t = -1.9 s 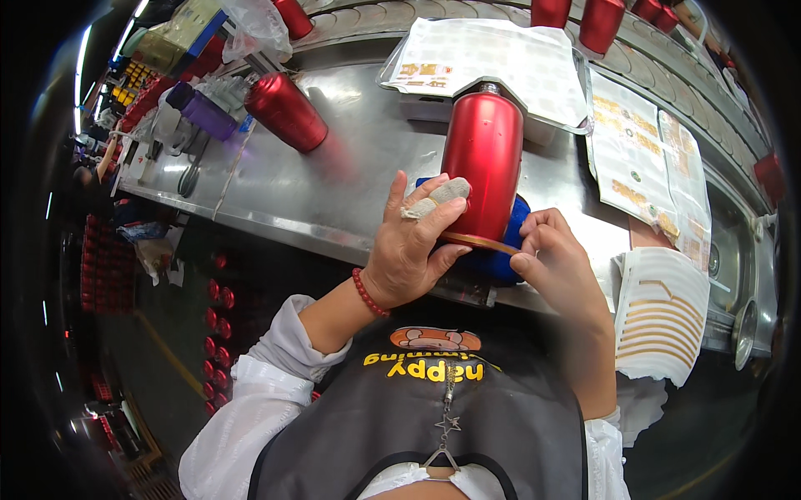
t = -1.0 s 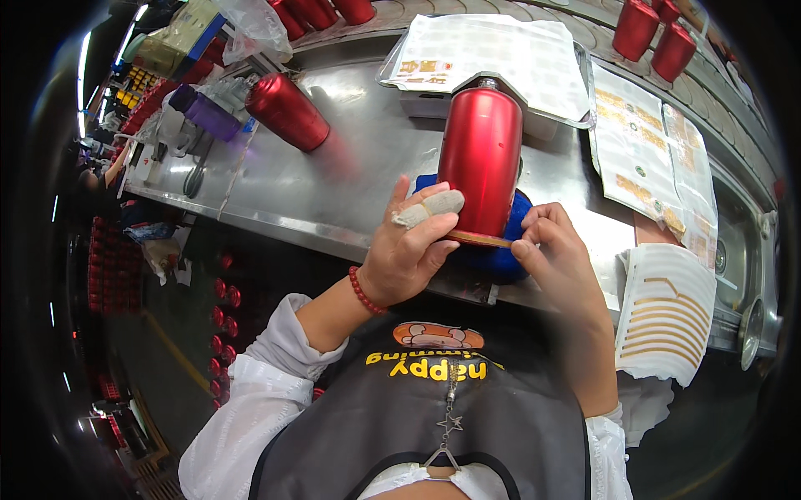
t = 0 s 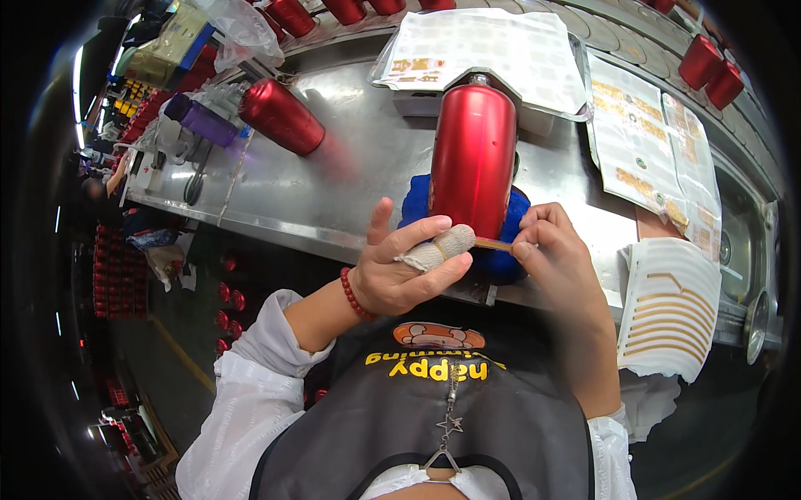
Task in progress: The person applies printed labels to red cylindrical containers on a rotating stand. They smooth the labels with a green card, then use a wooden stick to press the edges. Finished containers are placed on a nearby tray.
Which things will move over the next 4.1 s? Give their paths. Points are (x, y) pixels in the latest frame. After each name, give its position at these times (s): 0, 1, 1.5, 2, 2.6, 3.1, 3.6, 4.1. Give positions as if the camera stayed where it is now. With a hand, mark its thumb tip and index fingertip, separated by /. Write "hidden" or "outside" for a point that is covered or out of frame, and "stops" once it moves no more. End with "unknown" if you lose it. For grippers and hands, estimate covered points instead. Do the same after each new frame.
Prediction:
thin gold decal strip: (491, 244) (479, 242) (467, 240) (472, 241) (477, 242) (481, 244) stops
left hand: (449, 257)/(463, 264) (473, 234)/(434, 160) (451, 237)/(421, 177) (464, 270)/(485, 264) (464, 234)/(429, 168) (472, 235)/(429, 157) stops
right hand: (516, 249)/(520, 250) (497, 256)/(509, 252) stops

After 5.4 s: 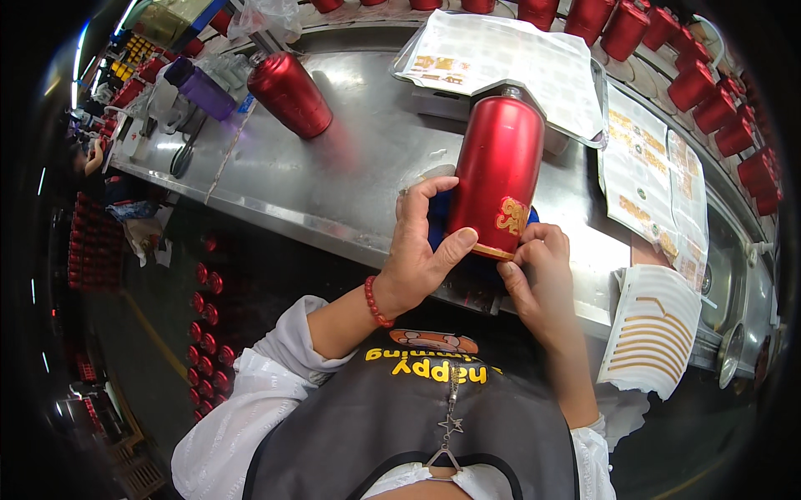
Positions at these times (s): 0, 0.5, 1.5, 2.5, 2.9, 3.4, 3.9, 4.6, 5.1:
red metallic bottle: (497, 172) (493, 172) (493, 162) (478, 183) (495, 181) (494, 177) stops
thin gold decal strip: (489, 252) (499, 256) hidden (461, 271) (476, 262) (479, 252) (476, 249) stops
gold square-seal text label: hidden hidden hidden (700, 185) (680, 151) (513, 176) (508, 168) stops
left hand: (470, 232)/(449, 183) (461, 269)/(480, 272) (485, 267)/(508, 272) (426, 245)/(418, 185) (474, 262)/(453, 167) (489, 261)/(457, 152) (495, 164)/(461, 107) (495, 150)/(474, 110) (495, 158)/(469, 112)
right hand: (503, 266)/(518, 265) (508, 275)/(517, 262) (658, 255)/(648, 230) (699, 179)/(702, 180) (672, 172)/(674, 172) (526, 148)/(538, 139) (508, 136)/(521, 122) (516, 199)/(517, 146) (509, 208)/(512, 154)

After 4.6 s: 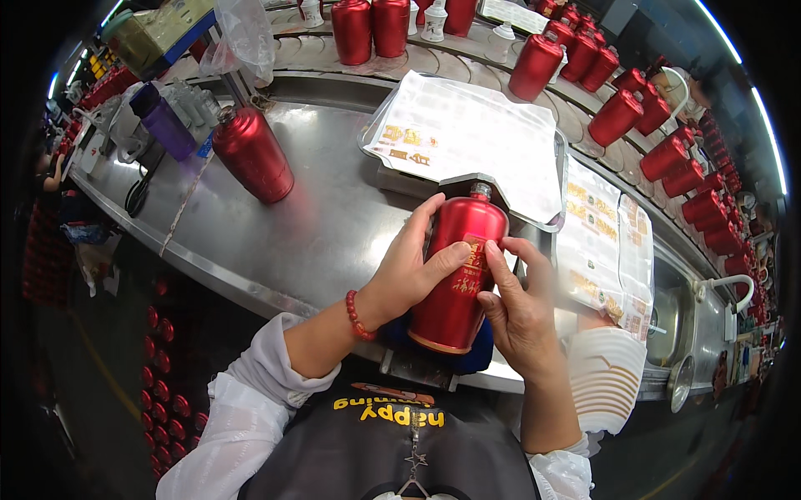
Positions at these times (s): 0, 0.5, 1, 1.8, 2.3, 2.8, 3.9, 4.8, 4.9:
red metallic bottle: (458, 272) (458, 273) (457, 271) (457, 272) (458, 270) (460, 271) (453, 268) (170, 364) (178, 363)
green smoothing card: hidden hidden hidden hidden (504, 220) (500, 322) (541, 174) hidden hidden
left hand: (464, 249)/(443, 197) (463, 258)/(438, 199) (465, 255)/(440, 200) (466, 255)/(437, 199) (440, 351)/(424, 253) (433, 368)/(469, 295) (475, 170)/(484, 202) (135, 357)/(136, 359) (155, 354)/(155, 362)
right hand: (479, 295)/(486, 249) (472, 303)/(481, 257) (476, 305)/(478, 256) (514, 273)/(524, 226) (492, 227)/(500, 214) (487, 332)/(497, 317) (538, 172)/(539, 154) unknown

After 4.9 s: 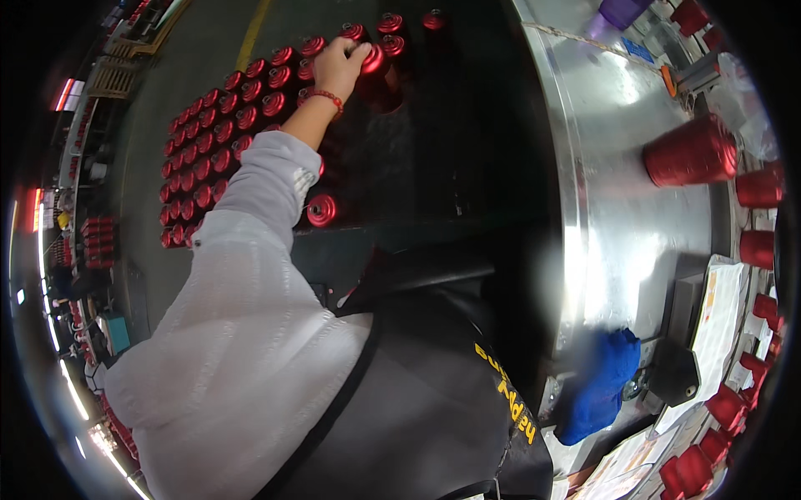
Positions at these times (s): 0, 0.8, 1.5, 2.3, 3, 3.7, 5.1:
red metallic bottle: hidden (433, 28) (620, 429) (637, 405) (639, 403) (648, 413) (638, 401)
gold two-character label: (710, 294) (710, 294) (710, 294) (710, 300) (699, 380) (712, 424) (662, 425)
left hand: (370, 46)/(355, 48) (439, 42)/(437, 39) (657, 447)/(684, 403) (677, 392)/(673, 368) (673, 386)/(670, 361) (621, 430)/(673, 376) (641, 415)/(670, 356)

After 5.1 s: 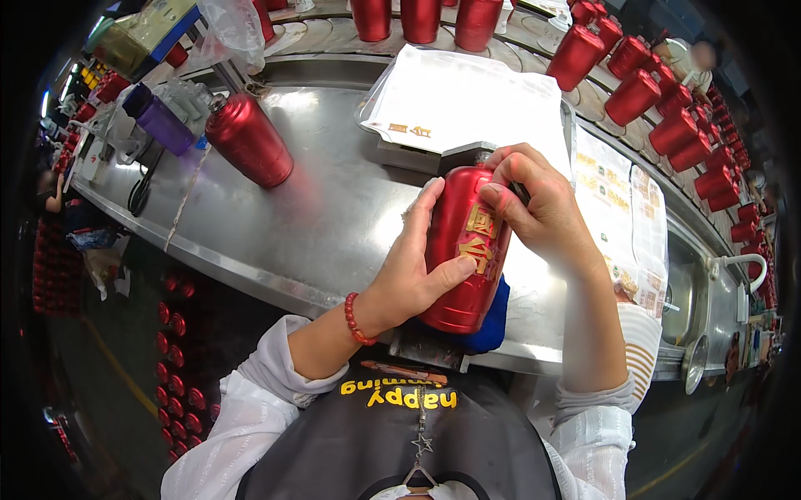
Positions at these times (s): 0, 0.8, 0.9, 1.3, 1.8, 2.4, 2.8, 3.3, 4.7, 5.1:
left hand: (470, 258)/(440, 188) (452, 228)/(445, 178) (450, 227)/(446, 180) (468, 247)/(444, 183) (470, 250)/(444, 188) (461, 235)/(444, 182) (468, 201)/(454, 168) (473, 237)/(447, 173) (465, 244)/(445, 175) (480, 182)/(470, 165)
right hand: (486, 187)/(505, 191) (486, 190)/(506, 192) (486, 189)/(507, 191) (485, 190)/(504, 189) (482, 191)/(501, 188) (520, 171)/(522, 158) (494, 219)/(517, 186) (488, 227)/(516, 184) (486, 247)/(521, 188) (481, 254)/(520, 193)

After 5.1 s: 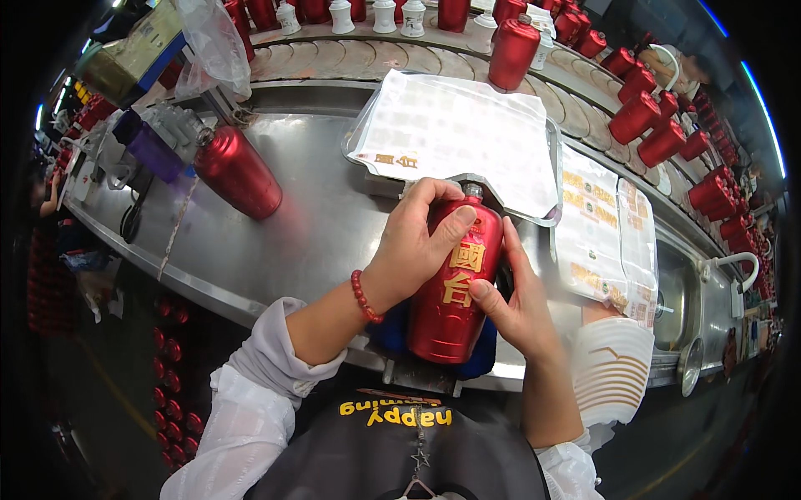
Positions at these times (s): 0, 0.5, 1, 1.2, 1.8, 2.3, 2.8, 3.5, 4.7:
green smoothing card: hidden hidden hidden hidden hidden (512, 212) (450, 239) (528, 299) (454, 356)
left hand: (465, 214)/(455, 196) (467, 210)/(456, 195) (478, 270)/(491, 228) (469, 228)/(483, 200) (467, 207)/(471, 182) (461, 301)/(481, 255) (424, 290)/(421, 228) (452, 357)/(484, 304) (441, 358)/(416, 269)
right hand: (468, 285)/(506, 220) (467, 287)/(506, 221) (466, 287)/(505, 221) (467, 287)/(505, 221) (468, 285)/(504, 221) (505, 225)/(509, 203) (467, 266)/(462, 251) (535, 279)/(534, 273) (474, 356)/(472, 345)

